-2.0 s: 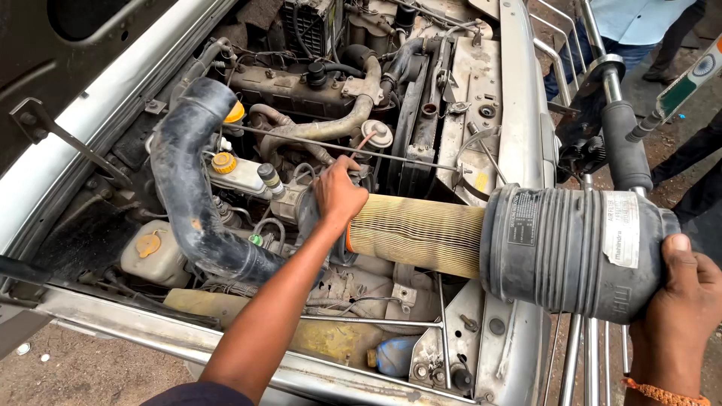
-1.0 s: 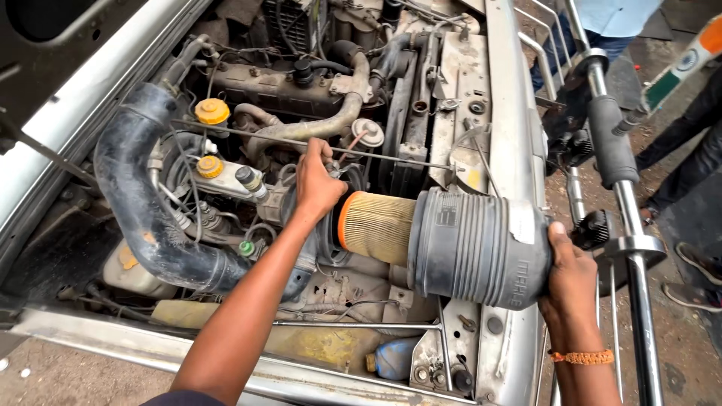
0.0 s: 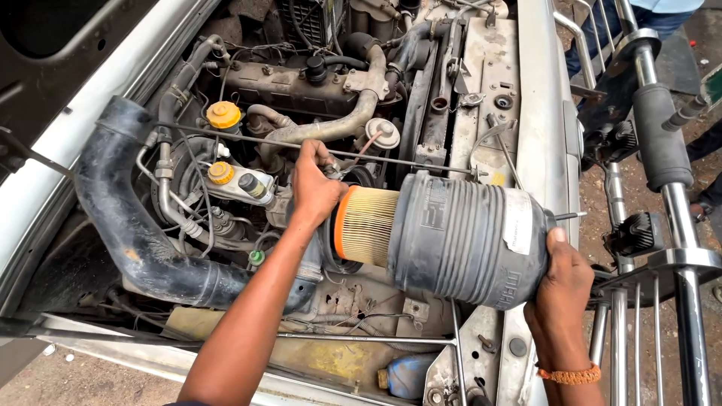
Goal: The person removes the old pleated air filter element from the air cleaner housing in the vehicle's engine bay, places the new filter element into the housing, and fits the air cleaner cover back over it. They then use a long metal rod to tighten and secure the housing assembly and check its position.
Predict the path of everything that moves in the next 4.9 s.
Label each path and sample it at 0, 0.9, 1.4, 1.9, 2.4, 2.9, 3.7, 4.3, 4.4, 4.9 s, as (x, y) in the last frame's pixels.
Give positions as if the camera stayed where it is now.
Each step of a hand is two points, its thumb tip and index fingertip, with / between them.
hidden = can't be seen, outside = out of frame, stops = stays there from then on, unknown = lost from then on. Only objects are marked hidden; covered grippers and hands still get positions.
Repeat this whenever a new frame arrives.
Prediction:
grey ribbed air cleaner cover: (468, 240) (422, 234) (417, 261) (409, 267) (407, 247) (405, 240) (415, 259) (416, 261) stops
pleated filter element with orange rim: (368, 226) (352, 226) (350, 238) hidden hidden hidden hidden hidden hidden hidden
grey air cleaner housing base: (319, 235) (315, 241) (320, 257) (323, 256) (335, 247) (334, 247) (324, 249) (327, 240) stops
curved black intake hose: (122, 226) (133, 233) (148, 231) (158, 238) (172, 237) (175, 247) (205, 219) (235, 215) (230, 213) (222, 212)
chrome T-handle socket wrench: (372, 338) (372, 338) (372, 338) (372, 338) (372, 338) (372, 338) (369, 342) (355, 396) (356, 393) (353, 388)
left hand: (346, 186)/(325, 161) (350, 191)/(331, 167) (356, 203)/(338, 176) (348, 194)/(340, 172) (354, 188)/(335, 189) (356, 188)/(336, 187) (362, 190)/(348, 187) (369, 194)/(353, 185) (371, 196)/(365, 185) (380, 202)/(366, 184)
right hand: (557, 232)/(537, 246) (498, 210)/(483, 229) (492, 222)/(470, 236) (482, 229)/(455, 230) (472, 234)/(458, 216) (469, 232)/(452, 213) (451, 341)/(453, 340) outside/(443, 401) outside outside/(446, 377)

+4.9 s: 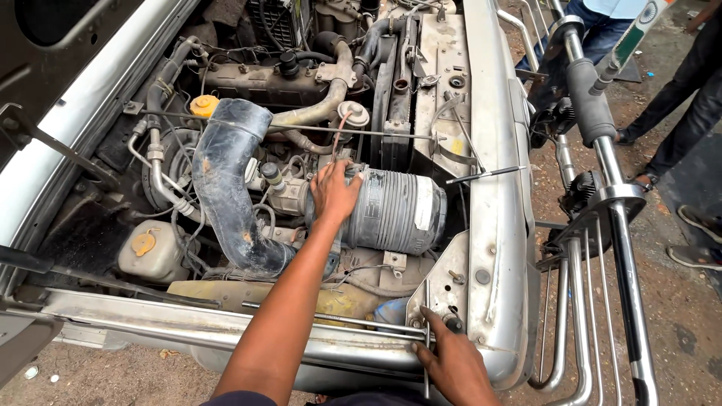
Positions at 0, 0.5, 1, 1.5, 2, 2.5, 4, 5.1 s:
grey air cleaner housing base: (320, 210) (321, 211) (317, 209) (336, 204) (333, 201) (328, 198) (328, 198) (313, 205)
curved black intake hose: (226, 197) (217, 204) (216, 210) (239, 210) (328, 203) (450, 236) (394, 278) (387, 283)
left hand: (361, 177)/(348, 164) (359, 179)/(347, 169) (359, 182)/(345, 170) (208, 185)/(175, 168) (351, 196)/(333, 178) (466, 259)/(436, 215) (437, 216)/(434, 210) (331, 234)/(295, 216)
right hand: (416, 345)/(427, 306) (429, 182)/(427, 201) (425, 185)/(441, 199) (432, 186)/(449, 202) (436, 188)/(454, 201) (470, 189)/(450, 202) (450, 198)/(455, 189) (440, 227)/(446, 196)

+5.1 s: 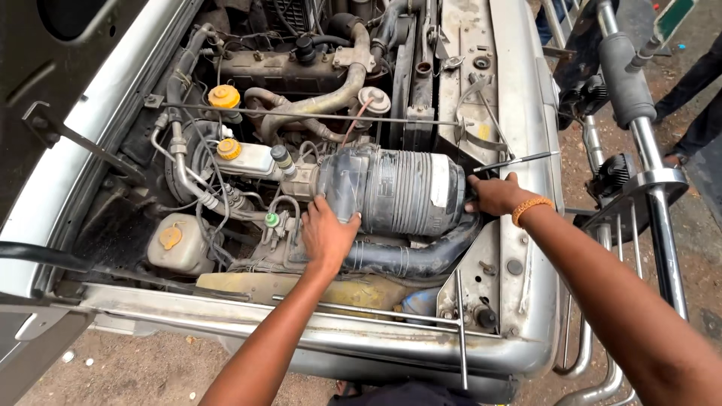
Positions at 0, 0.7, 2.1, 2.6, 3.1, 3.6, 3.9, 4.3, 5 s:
curved black intake hose: (412, 262) (415, 263) (402, 269) (394, 270) (392, 267) (411, 262) (410, 259) (405, 263) (411, 265)
left hand: (358, 213)/(323, 196) (360, 222)/(324, 199) (340, 292)/(332, 277) (341, 290)/(336, 281) (329, 238)/(313, 232) (363, 227)/(324, 220) (363, 225)/(317, 223) (360, 227)/(321, 228) (373, 269)/(353, 254)
right hand: (465, 206)/(470, 174) (466, 217)/(468, 175) (421, 244)/(420, 244) (387, 247)/(386, 249) (402, 256)/(394, 250) (504, 258)/(494, 254) (468, 334)/(437, 296) (460, 334)/(434, 298) (462, 135)/(471, 124)

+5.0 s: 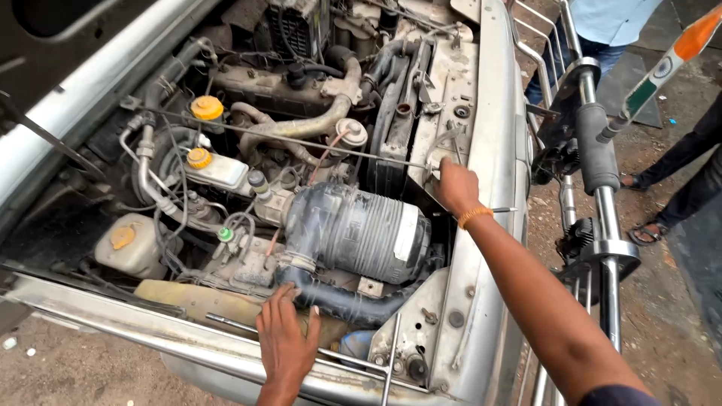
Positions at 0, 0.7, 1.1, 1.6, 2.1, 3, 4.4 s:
grey ribbed air cleaner cover: (381, 237) (381, 237) (381, 237) (381, 237) (381, 237) (381, 237) (393, 246)
curved metal clamp strap: (434, 152) (433, 151) (456, 114) (426, 196) (428, 216) (408, 223) (395, 243)
left hand: (314, 312)/(295, 292) (316, 316)/(300, 302) (314, 319)/(301, 303) (372, 214)/(374, 199) (424, 199)/(427, 211) (421, 210)/(416, 215) (419, 206)/(414, 209)
right hand: (436, 180)/(446, 171) (450, 183)/(447, 180) (468, 146)/(474, 145) (423, 214)/(420, 220) (421, 227)/(417, 232) (390, 233)/(415, 229) (415, 212)/(437, 228)

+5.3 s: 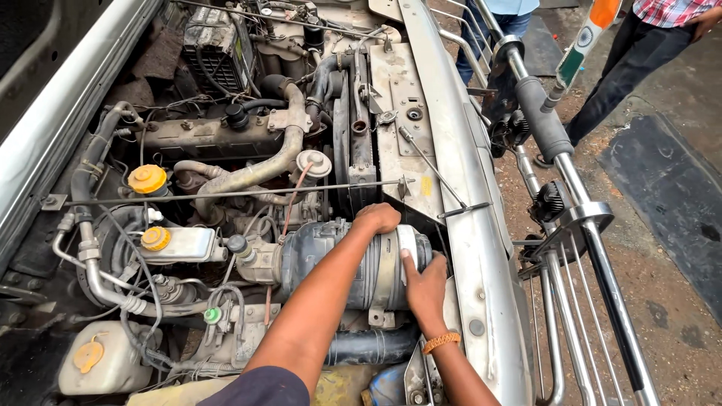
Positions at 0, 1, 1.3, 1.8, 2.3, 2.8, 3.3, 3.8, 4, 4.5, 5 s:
grey ribbed air cleaner cover: (389, 268) (387, 269) (378, 264) (376, 263) (378, 261) (384, 260) (390, 260) (383, 260) (385, 251) (388, 255) (376, 257)
grey air cleaner housing base: (303, 250) (308, 251) (309, 242) (313, 265) (315, 271) (319, 274) (324, 282) (319, 281) (325, 277) (323, 284) (320, 271)
curved metal clamp strap: (385, 271) (390, 270) (392, 266) (386, 265) (388, 264) (392, 261) (397, 262) (396, 260) (396, 252) (397, 251) (391, 258)
left hand: (391, 215)/(387, 216) (402, 215)/(394, 219) (401, 214)/(394, 219) (354, 187)/(349, 219) (384, 211)/(353, 225) (354, 233)/(352, 243) (357, 239)/(353, 245) (366, 229)/(368, 237) (363, 242)/(365, 251) (367, 248)/(372, 261) (384, 218)/(381, 234)
right hand: (401, 249)/(437, 242) (413, 229)/(433, 240) (399, 237)/(434, 225) (391, 243)/(423, 227) (391, 246)/(425, 229) (398, 246)/(429, 228) (402, 248)/(430, 229) (400, 244)/(430, 229) (401, 240)/(429, 225) (400, 251)/(429, 233) (397, 248)/(424, 235)

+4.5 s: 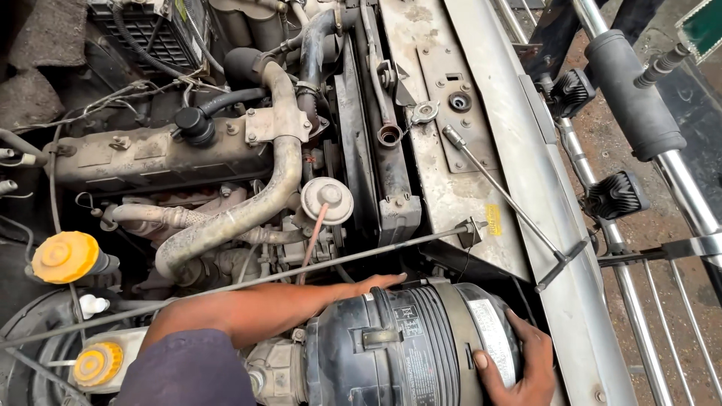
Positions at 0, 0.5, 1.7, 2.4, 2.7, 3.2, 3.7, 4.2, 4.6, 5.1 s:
grey ribbed air cleaner cover: (451, 347) (451, 384) (468, 392) (474, 388) (474, 385) (480, 396) stops
grey air cleaner housing base: (344, 355) (345, 373) outside outside outside outside outside stops
curved metal clamp strap: (463, 338) (473, 379) (477, 383) (481, 383) (482, 376) (473, 379) (473, 379) (473, 379) (482, 382) (487, 389)
left hand: (392, 290)/(397, 300) (431, 280)/(417, 284) outside outside outside outside outside (428, 398)/(403, 391) outside outside
right hand: (475, 351)/(511, 314) (491, 378)/(525, 343) (491, 391)/(541, 335) (497, 390)/(543, 335) (501, 389)/(539, 330) outside outside outside outside outside

